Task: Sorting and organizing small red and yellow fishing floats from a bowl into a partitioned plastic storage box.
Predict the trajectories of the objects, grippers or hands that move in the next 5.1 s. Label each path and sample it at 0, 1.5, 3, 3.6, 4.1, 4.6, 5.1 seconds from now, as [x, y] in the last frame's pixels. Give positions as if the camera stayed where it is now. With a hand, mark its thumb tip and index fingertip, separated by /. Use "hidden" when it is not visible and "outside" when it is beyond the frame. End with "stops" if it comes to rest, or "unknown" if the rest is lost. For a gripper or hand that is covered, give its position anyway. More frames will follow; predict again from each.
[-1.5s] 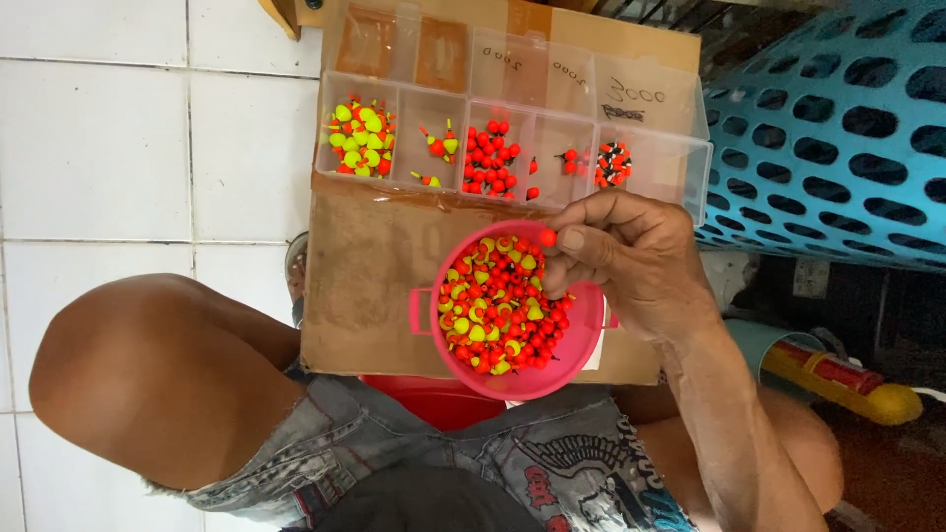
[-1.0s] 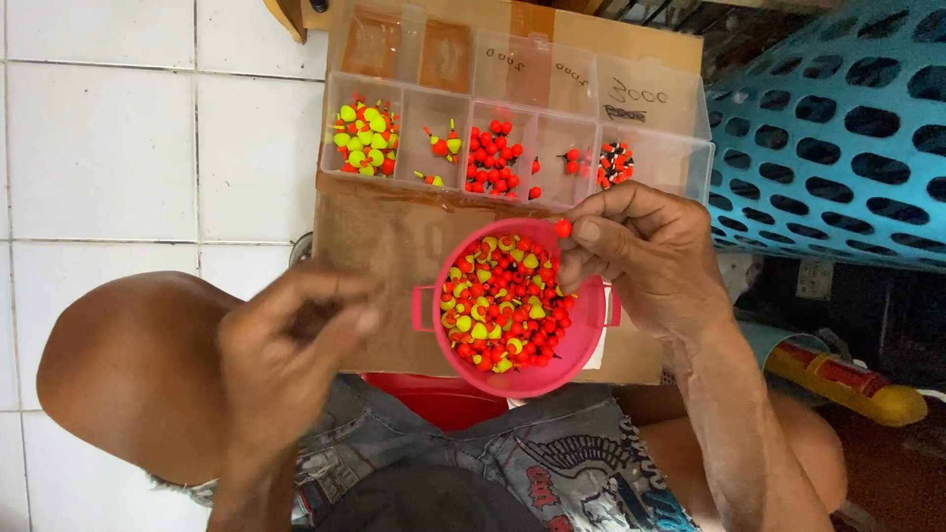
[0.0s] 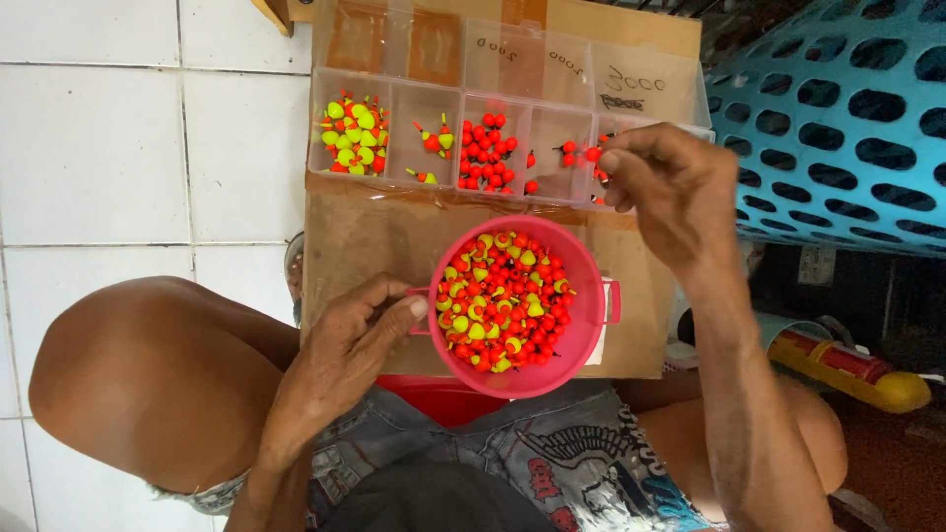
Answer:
round red float: [593, 154] [532, 165] stops
yellow and red float: hidden hidden hidden [513, 268] [541, 233] [539, 237] [536, 241]
right hand: [603, 158]/[601, 154] [606, 151]/[595, 132] [486, 316]/[482, 304] [545, 268]/[534, 270] [573, 227]/[565, 237] [569, 231]/[561, 241] [567, 237]/[556, 236]

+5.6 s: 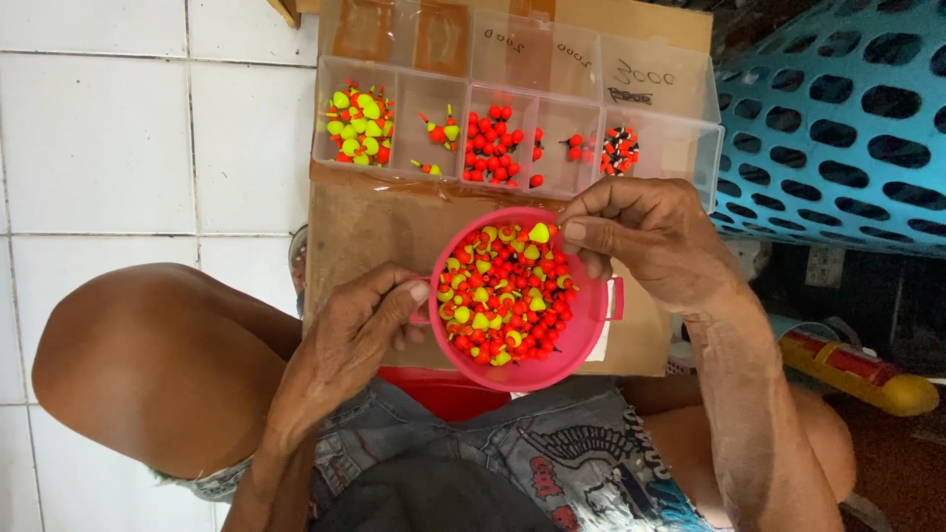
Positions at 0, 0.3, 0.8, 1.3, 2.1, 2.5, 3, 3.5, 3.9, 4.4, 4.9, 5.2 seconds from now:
yellow and red float: [540, 233] [537, 236] [531, 254] [529, 247] [428, 149] stops
round red float: hidden hidden hidden hidden hidden hidden hidden hidden [512, 312] [543, 264] [540, 277] [540, 280]
left hand: [422, 290]/[443, 297] [418, 285]/[439, 291] [415, 289]/[440, 294] [418, 287]/[437, 294] [418, 288]/[435, 294] [417, 287]/[436, 290] [419, 284]/[436, 291] [422, 271]/[433, 291] stops
right hand: [572, 230]/[560, 228] [569, 234]/[555, 230] [561, 247]/[551, 248] [560, 236]/[549, 244] [459, 136]/[459, 166] [539, 211]/[540, 210] [532, 328]/[526, 339] [508, 323]/[520, 338] [523, 323]/[506, 309] [552, 276]/[538, 249] [550, 289]/[538, 263] [550, 299]/[542, 267]

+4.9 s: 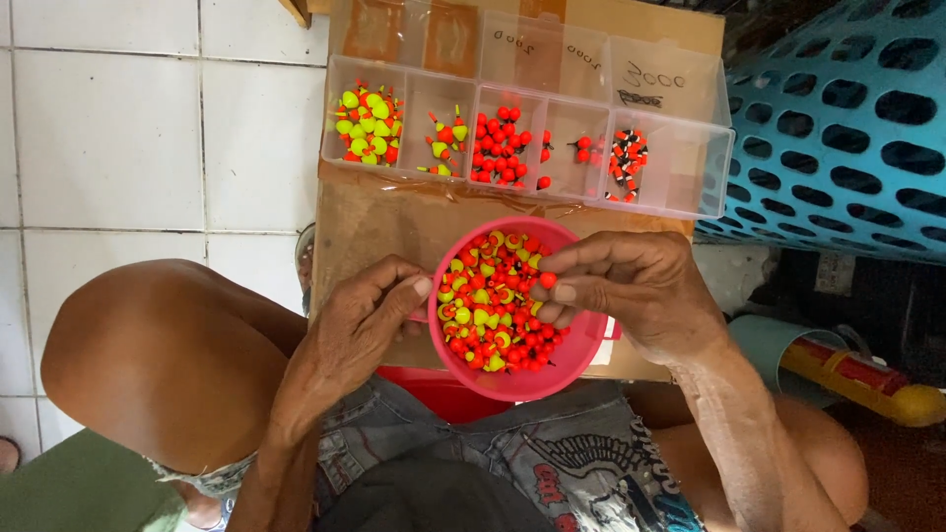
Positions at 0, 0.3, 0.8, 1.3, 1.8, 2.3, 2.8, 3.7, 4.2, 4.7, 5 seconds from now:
round red float: [547, 281] [546, 284] [590, 231] [591, 157] [577, 158] [570, 155] [568, 154] [554, 136] stops
left hand: [432, 270]/[444, 289] [427, 273]/[441, 294] [427, 271]/[442, 294] [431, 275]/[443, 296] [429, 272]/[443, 294] [430, 274]/[443, 296] [428, 274]/[442, 292] [425, 285]/[441, 294] stops
right hand: [556, 293]/[544, 266] [556, 303]/[548, 271] [581, 257]/[587, 222] [594, 165]/[595, 146] [585, 161]/[582, 153] [590, 155]/[576, 150] [584, 154]/[573, 150] [541, 336]/[541, 347] [527, 341]/[513, 328] [522, 338]/[523, 326] [515, 339]/[520, 316]

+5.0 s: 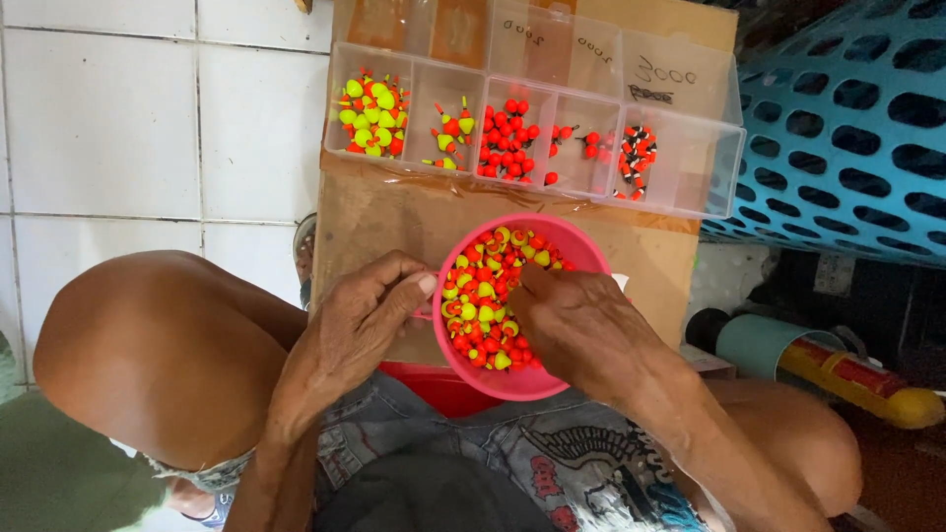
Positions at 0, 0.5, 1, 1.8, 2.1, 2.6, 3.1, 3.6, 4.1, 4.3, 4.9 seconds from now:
red, white and black float: hidden hidden hidden [572, 250] [570, 252] [568, 253] [706, 157] [673, 166] hidden hidden hidden
right hand: [520, 337]/[525, 313] [524, 316]/[531, 317] [514, 317]/[519, 313] [584, 263]/[574, 237] [583, 264]/[571, 240] [584, 251]/[569, 247] [714, 156]/[712, 159] [680, 170]/[675, 161] [678, 176]/[676, 160] [659, 188]/[659, 171] [555, 283]/[544, 268]

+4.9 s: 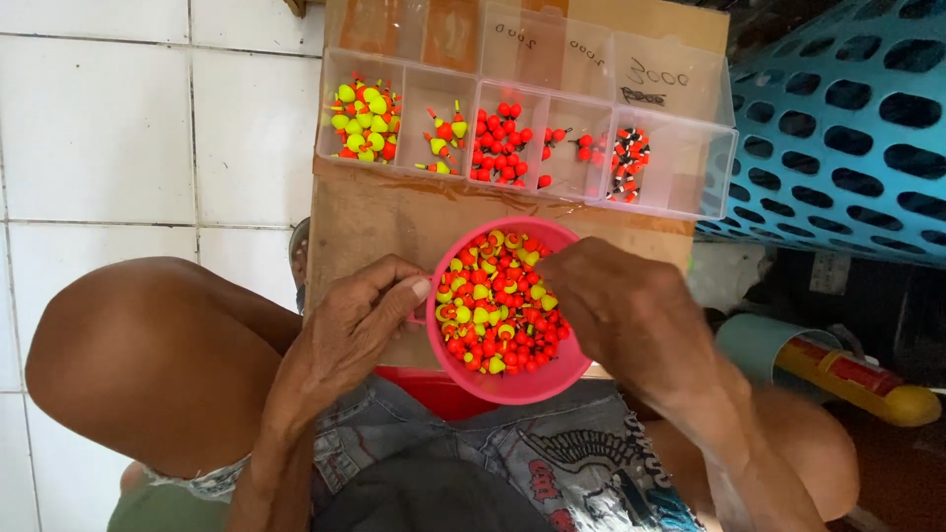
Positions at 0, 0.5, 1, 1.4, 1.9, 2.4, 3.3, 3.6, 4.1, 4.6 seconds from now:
round red float: hidden hidden hidden hidden [559, 246] [566, 238] [616, 189] [607, 162] [588, 159] [546, 160]
right hand: [547, 287]/[536, 272] [512, 302]/[503, 287] [509, 297]/[499, 292] [510, 294]/[506, 280] [568, 259]/[555, 236] [583, 238]/[560, 222] [636, 186]/[630, 187] [619, 165]/[619, 159] [598, 163]/[596, 153] [604, 162]/[605, 150]

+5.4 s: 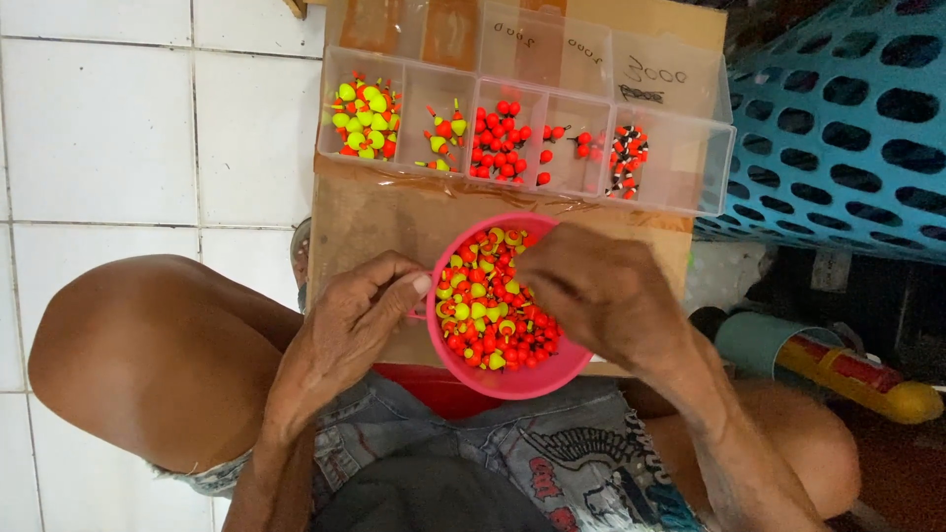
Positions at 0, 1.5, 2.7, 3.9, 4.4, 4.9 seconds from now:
yellow and red float: hidden [518, 288] [556, 236] [563, 225] [559, 227] [553, 220]
right hand: [520, 279]/[516, 277] [517, 307]/[503, 284] [548, 251]/[555, 216] [555, 241]/[563, 218] [551, 240]/[556, 213] [548, 237]/[551, 207]

